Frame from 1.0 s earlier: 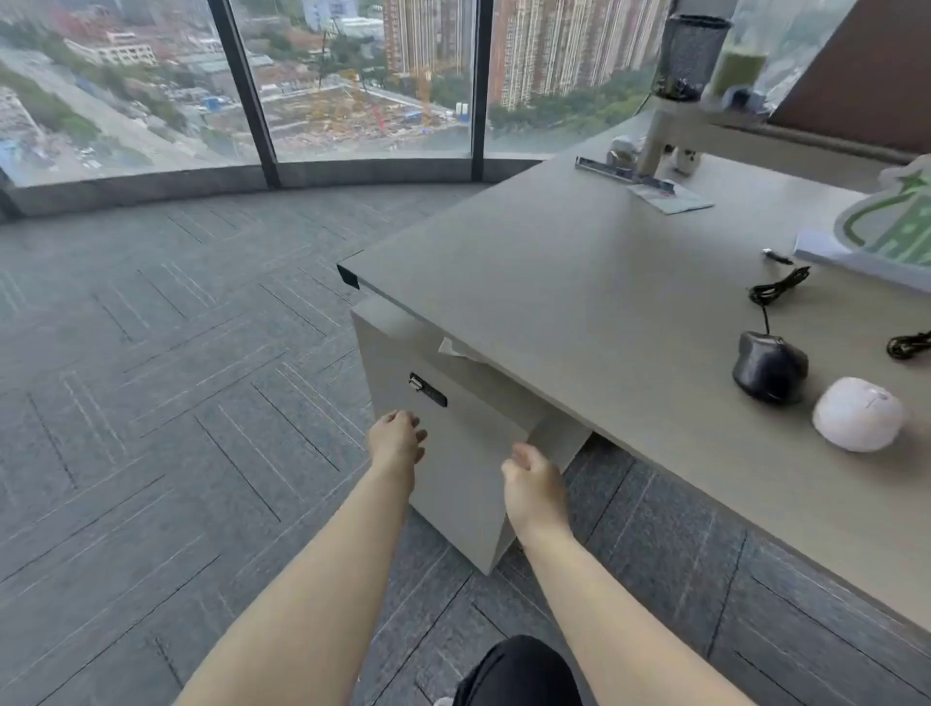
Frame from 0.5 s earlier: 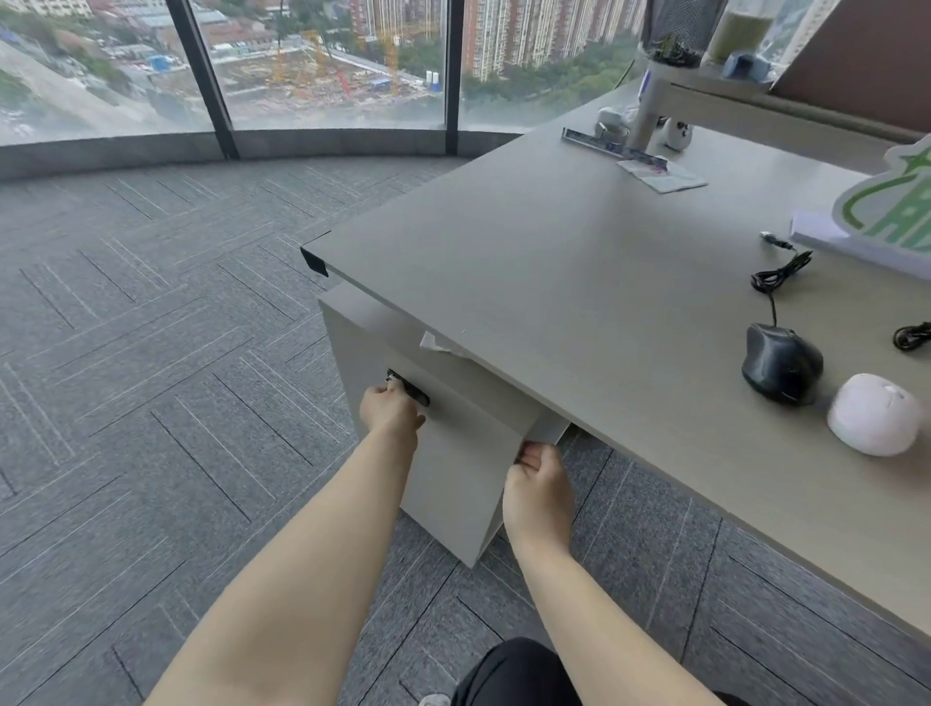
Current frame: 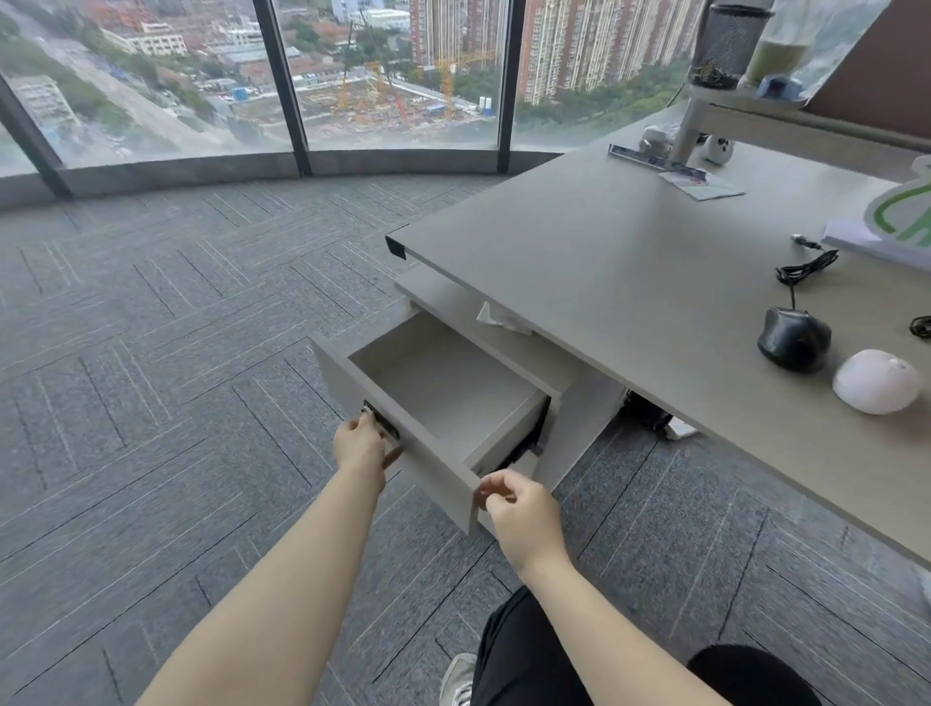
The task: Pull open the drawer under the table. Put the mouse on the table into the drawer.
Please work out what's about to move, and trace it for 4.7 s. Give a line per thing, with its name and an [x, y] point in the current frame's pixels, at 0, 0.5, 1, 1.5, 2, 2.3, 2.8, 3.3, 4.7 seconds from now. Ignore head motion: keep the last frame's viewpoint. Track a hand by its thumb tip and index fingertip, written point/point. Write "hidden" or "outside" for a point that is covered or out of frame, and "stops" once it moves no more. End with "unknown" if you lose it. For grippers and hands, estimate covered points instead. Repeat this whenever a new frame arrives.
grey cabinet drawer: [429, 405] [386, 447] [400, 433] stops
small black wired mouse: [794, 339] [794, 339] [794, 339] [802, 336] [752, 323] [677, 240] [401, 315] [388, 421] hidden
rounded white wireless mouse: [877, 381] [877, 381] [877, 381] [867, 378] [912, 387] [894, 330] [501, 349] hidden hidden
left hand: [372, 418]/[378, 419] [257, 500]/[268, 496] [377, 388]/[382, 373] [827, 353]/[820, 311] [788, 336]/[769, 293] [721, 264]/[689, 204] [425, 330]/[397, 293] [403, 427]/[380, 411] outside
right hand: [495, 501]/[471, 495] [391, 621]/[359, 623] [612, 452]/[590, 442] [873, 372]/[873, 340] [905, 406]/[914, 381] [866, 344]/[901, 306] [487, 357]/[490, 335] [450, 429]/[447, 397] outside

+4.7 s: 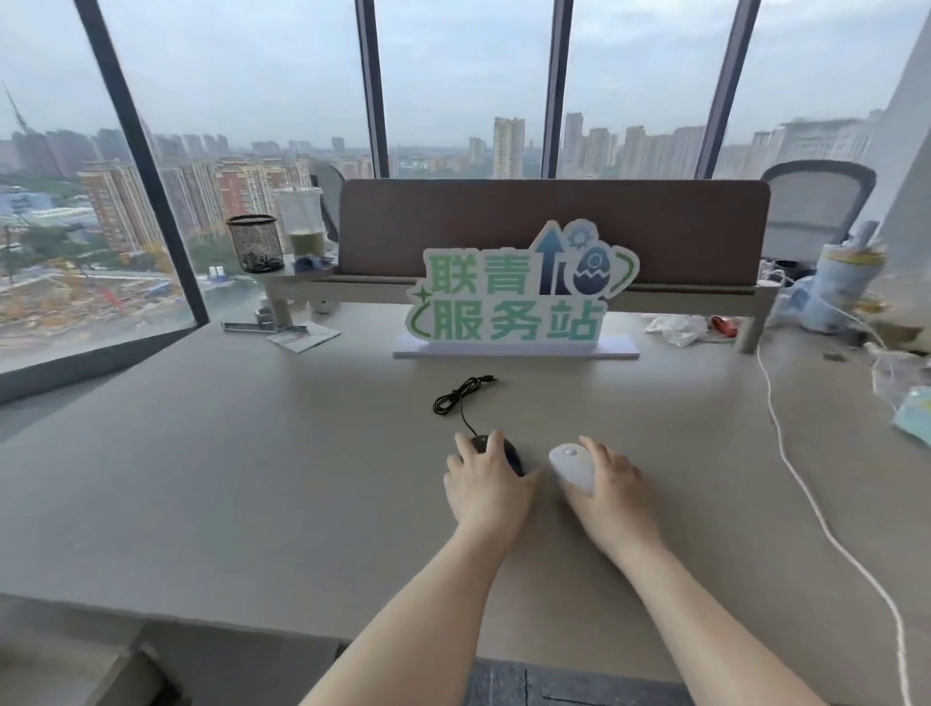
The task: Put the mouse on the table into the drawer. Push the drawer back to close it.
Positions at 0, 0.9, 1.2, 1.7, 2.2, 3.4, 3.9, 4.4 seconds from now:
grey cabinet drawer: [73, 681] [73, 681] [73, 681] [73, 681] [73, 681] outside outside outside
large black wired mouse: [498, 456] outside outside outside outside outside outside hidden
flat white wireless mouse: [576, 467] [23, 617] outside outside outside outside hidden hidden
left hand: [534, 469]/[505, 445] outside outside outside outside outside outside [46, 673]/[76, 658]
right hand: [566, 482]/[585, 441] [6, 654]/[47, 564] outside outside outside outside outside/[162, 664] [122, 673]/[188, 618]

